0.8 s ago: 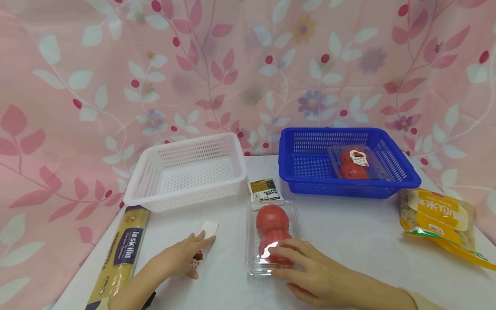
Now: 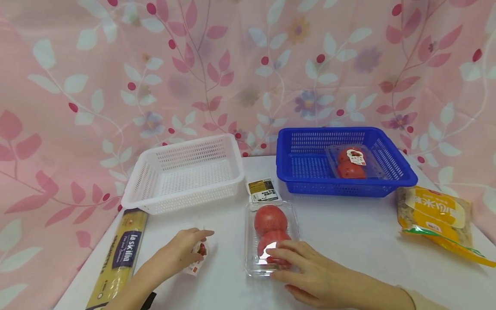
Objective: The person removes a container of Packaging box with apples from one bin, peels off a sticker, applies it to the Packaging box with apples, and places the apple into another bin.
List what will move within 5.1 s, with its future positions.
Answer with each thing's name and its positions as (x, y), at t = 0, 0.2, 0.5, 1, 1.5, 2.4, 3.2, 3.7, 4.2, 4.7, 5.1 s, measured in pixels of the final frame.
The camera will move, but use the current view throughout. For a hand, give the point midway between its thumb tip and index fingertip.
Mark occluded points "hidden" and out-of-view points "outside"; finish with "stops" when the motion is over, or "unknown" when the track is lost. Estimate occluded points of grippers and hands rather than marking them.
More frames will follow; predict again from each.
fruit label sticker: (198, 256) (207, 248) (220, 250) (247, 255) (286, 263) (280, 264) (277, 264) (277, 263) (277, 250) (277, 232) (273, 223)
white sticker backing strip: (200, 247) (208, 230) (232, 225) (272, 237) (280, 235) (270, 227) (254, 227) (221, 219) (207, 254) (206, 252) (205, 250)
left hand: (206, 248) (215, 241) (238, 249) (279, 269) (286, 263) (271, 259) (252, 247) (231, 241) (217, 251) (210, 249) (217, 238)
right hand: (277, 287) (275, 284) (273, 269) (282, 265) (290, 268) (289, 270) (288, 273) (288, 268) (287, 243) (282, 224) (276, 215)

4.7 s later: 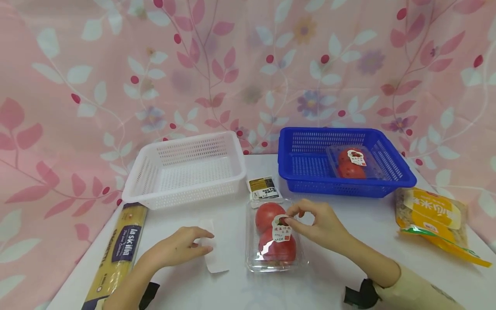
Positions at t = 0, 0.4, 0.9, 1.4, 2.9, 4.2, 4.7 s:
fruit label sticker: (281, 228) (277, 219) (275, 221) stops
left hand: (211, 245) (218, 234) (252, 239) (275, 248) (280, 257) (266, 248) (256, 234)
right hand: (285, 221) (278, 212) (275, 214) (273, 217) (270, 224) (277, 229) (289, 238)

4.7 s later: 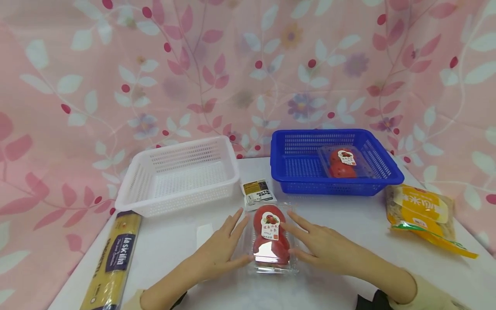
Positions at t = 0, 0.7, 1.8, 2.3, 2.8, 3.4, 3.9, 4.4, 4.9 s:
clear plastic box of red fruit: (270, 238) (270, 237) (283, 186) (304, 162) (305, 155) (306, 161) (303, 162) stops
fruit label sticker: (270, 226) (271, 227) (284, 176) (306, 152) (307, 141) (304, 148) (302, 152) stops
left hand: (251, 236) (269, 249) (284, 203) (304, 171) (307, 151) (306, 153) (306, 158) (304, 166) (303, 171)
right hand: (283, 238) (274, 245) (286, 197) (307, 164) (311, 146) (306, 149) (305, 153) (304, 156) (303, 159)

